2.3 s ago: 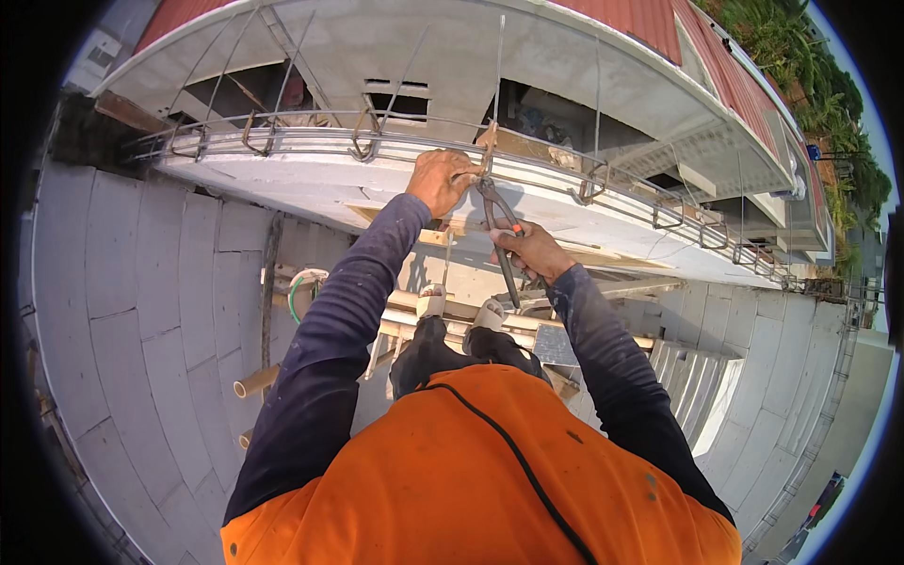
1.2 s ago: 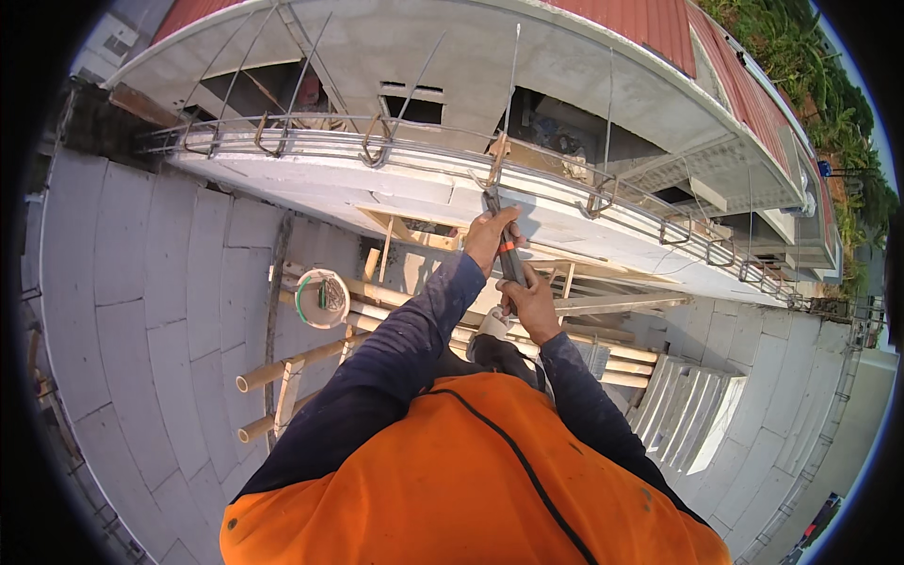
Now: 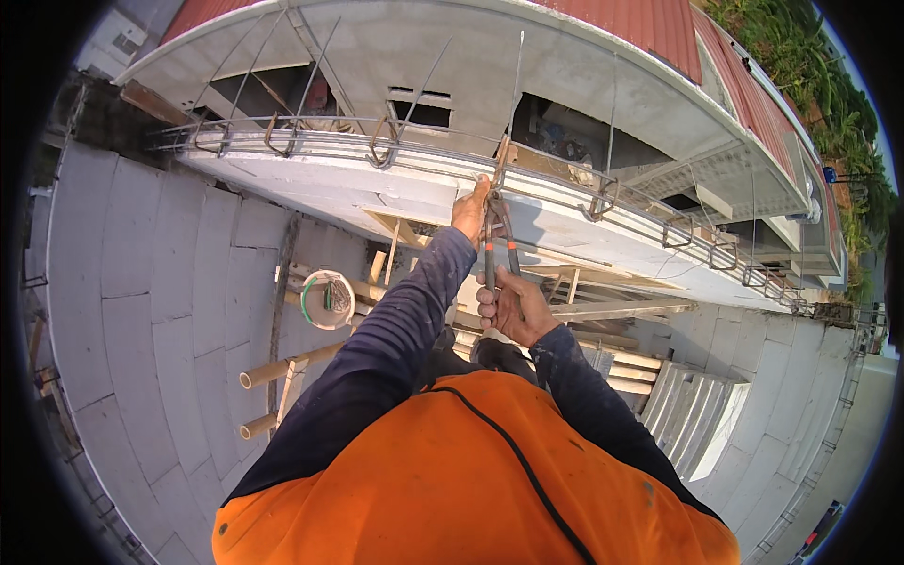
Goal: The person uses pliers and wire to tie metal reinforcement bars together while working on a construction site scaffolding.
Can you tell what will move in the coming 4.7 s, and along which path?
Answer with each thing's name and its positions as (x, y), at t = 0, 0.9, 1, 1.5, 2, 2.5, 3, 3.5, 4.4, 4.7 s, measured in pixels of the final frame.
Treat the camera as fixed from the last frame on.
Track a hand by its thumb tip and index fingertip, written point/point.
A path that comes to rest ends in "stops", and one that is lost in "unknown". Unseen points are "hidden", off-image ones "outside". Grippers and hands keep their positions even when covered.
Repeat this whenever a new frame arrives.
metal pliers with orange-banded handles: (499, 237) (493, 244) (497, 248) (628, 328) (760, 266) (719, 268) (727, 276) stops
thin tie wire: hidden hidden hidden (687, 264) (687, 264) (687, 264) (686, 279) (681, 355) (674, 314) (606, 338)
left hand: (483, 175)/(497, 194) (503, 202)/(501, 212) (506, 204)/(504, 215) (565, 324)/(561, 283) (454, 346)/(438, 322) (437, 380)/(423, 361) (472, 347)/(458, 328) (635, 402)/(672, 361) (593, 371)/(594, 360) (598, 363)/(595, 350)
right hand: (503, 266)/(481, 280) (483, 267)/(478, 285) (489, 265)/(483, 287) (622, 331)/(615, 320) (776, 252)/(771, 254) (732, 239)/(740, 253) (712, 253)/(700, 262) (683, 379)/(673, 374) (754, 327)/(754, 308) (614, 362)/(610, 335)

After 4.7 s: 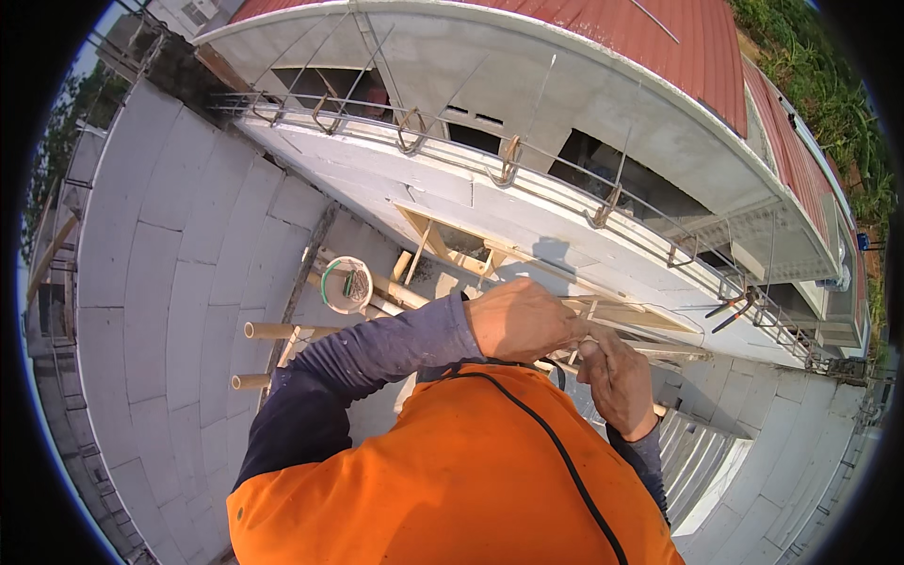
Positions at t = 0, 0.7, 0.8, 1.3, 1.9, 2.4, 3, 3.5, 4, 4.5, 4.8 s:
thin tie wire: (582, 322) (552, 239) (548, 231) (531, 192) (518, 185) (518, 178) (511, 170) stops
left hand: (570, 346)/(570, 333) (536, 140)/(521, 149) (523, 142)/(511, 150) (531, 146)/(522, 154) (505, 155)/(510, 160) (501, 147)/(515, 146) (509, 146)/(517, 152) (511, 151)/(514, 156) (506, 159)/(513, 161) (507, 169)/(507, 160) (507, 167)/(506, 159)
right hand: (586, 345)/(586, 319) (565, 284)/(565, 270) (560, 270)/(561, 257) (545, 218)/(547, 211) (533, 202)/(535, 198) (527, 190)/(526, 193) (513, 181)/(522, 184) (515, 177)/(523, 180) (523, 180)/(521, 177) (520, 187)/(526, 178) (521, 176)/(523, 168)

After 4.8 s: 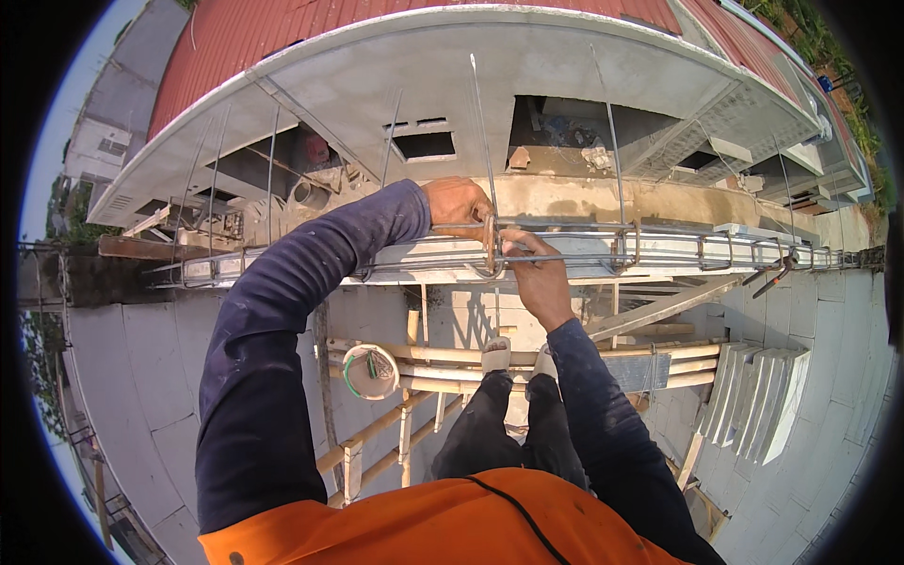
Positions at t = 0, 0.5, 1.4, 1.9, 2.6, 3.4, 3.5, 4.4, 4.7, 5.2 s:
thin tie wire: (496, 237) (498, 243) (505, 238) (504, 229) (500, 213) (515, 191) (509, 189) (536, 156) (535, 185) (515, 176)
left hand: (487, 239)/(480, 224) (490, 239)/(485, 223) (485, 238)/(491, 227) (484, 236)/(489, 224) (505, 224)/(499, 218) (495, 201)/(495, 203) (491, 202)/(493, 204) (484, 199)/(483, 201) (493, 197)/(489, 198) (483, 191)/(479, 193)
right hand: (509, 249)/(507, 234) (504, 266)/(510, 264) (508, 248)/(509, 243) (521, 230)/(526, 234) (518, 220)/(525, 220) (537, 180)/(548, 186) (535, 175)/(547, 176) (645, 68)/outside (805, 247)/(809, 249) (794, 241)/(790, 249)

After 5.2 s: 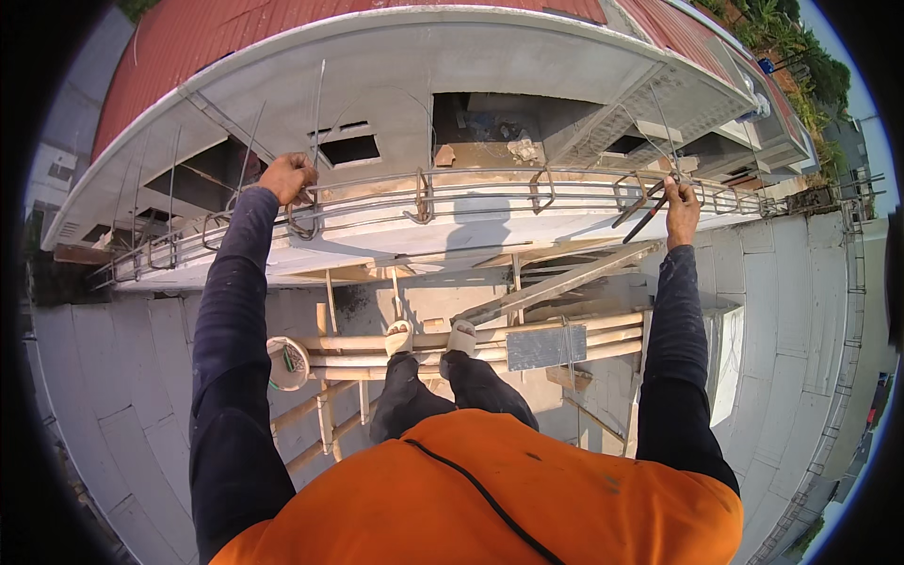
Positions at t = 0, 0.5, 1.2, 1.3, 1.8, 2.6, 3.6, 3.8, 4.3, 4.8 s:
metal pliers with orange-banded handles: (646, 206) (618, 238) (374, 153) (377, 148) (346, 172) (335, 172) (358, 161) (349, 162) (355, 147) (341, 171)
thin tie wire: (339, 158) (334, 151) (328, 140) (330, 127) (324, 128) (333, 160) hidden hidden hidden hidden
left hand: (311, 175)/(310, 177) (321, 178)/(315, 181) (326, 161)/(322, 166) (322, 154)/(318, 158) (319, 153)/(321, 153) (329, 146)/(325, 153) (372, 196)/(366, 188) (372, 194)/(366, 185) (379, 180)/(377, 168) (373, 176)/(372, 171)
right hand: (666, 177)/(667, 188) (667, 169)/(643, 170) (447, 163)/(401, 132) (442, 140)/(396, 127) (397, 150)/(365, 156) (383, 151)/(357, 154) (369, 170)/(385, 160) (387, 156)/(374, 138) (380, 145)/(394, 139) (393, 133)/(359, 123)

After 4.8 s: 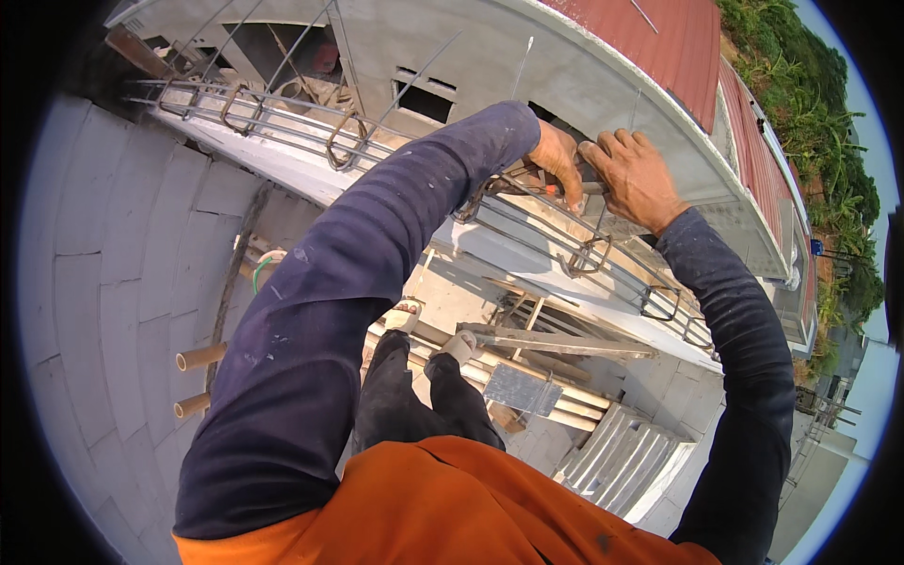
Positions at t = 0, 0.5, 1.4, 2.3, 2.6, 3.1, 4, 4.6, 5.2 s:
metal pliers with orange-banded handles: (554, 186) (582, 188) (570, 173) (704, 253) (511, 382) (530, 366) (706, 427) (758, 484) (755, 356)
thin tie wire: hidden hidden hidden (742, 288) (565, 392) (499, 331) (455, 199) hidden hidden
left hand: (573, 211)/(558, 195) (580, 226)/(559, 190) (572, 206)/(557, 181) (746, 274)/(755, 251) (535, 406)/(564, 398) (490, 317)/(504, 312) (457, 207)/(450, 213) (426, 196)/(419, 206) (361, 374)/(358, 366)
right hand: (607, 184)/(587, 149) (597, 204)/(592, 186) (599, 171)/(588, 145) (722, 307)/(755, 260) (551, 418)/(559, 386) (556, 402)/(557, 383) (682, 445)/(690, 408) (771, 481)/(781, 456) (760, 346)/(756, 345)

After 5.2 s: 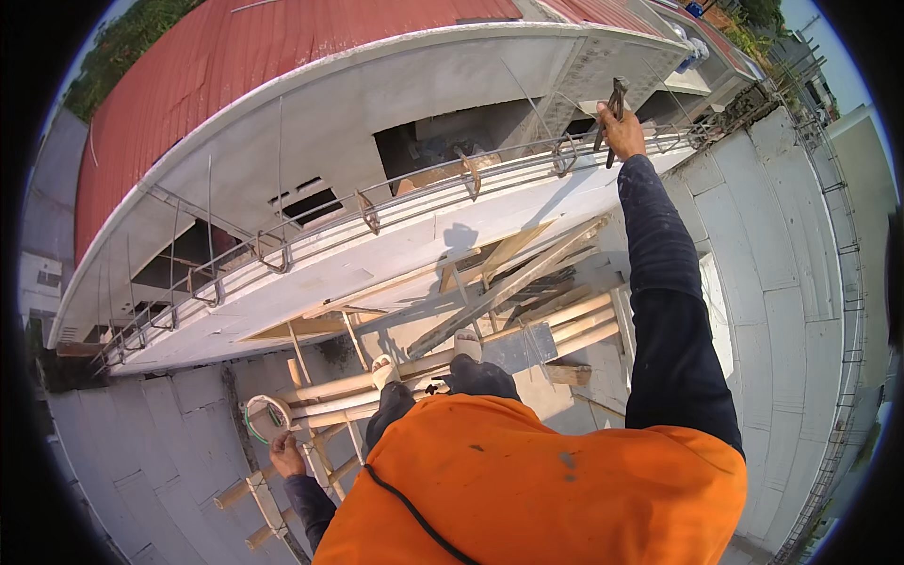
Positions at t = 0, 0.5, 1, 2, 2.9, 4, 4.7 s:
metal pliers with orange-banded handles: (610, 120) (605, 168) (599, 163) (584, 169) (584, 169) hidden hidden
left hand: (289, 436)/(288, 432) (331, 451)/(327, 448) (326, 435)/(312, 433) (219, 290)/(205, 281) (225, 304)/(215, 316) (228, 300)/(224, 304) (229, 296)/(223, 298)
right hand: (597, 106)/(604, 112) (587, 135)/(601, 144) (586, 126)/(614, 125) (206, 183)/(223, 165) (201, 163)/(201, 183) (167, 225)/(170, 227) (164, 222)/(178, 211)

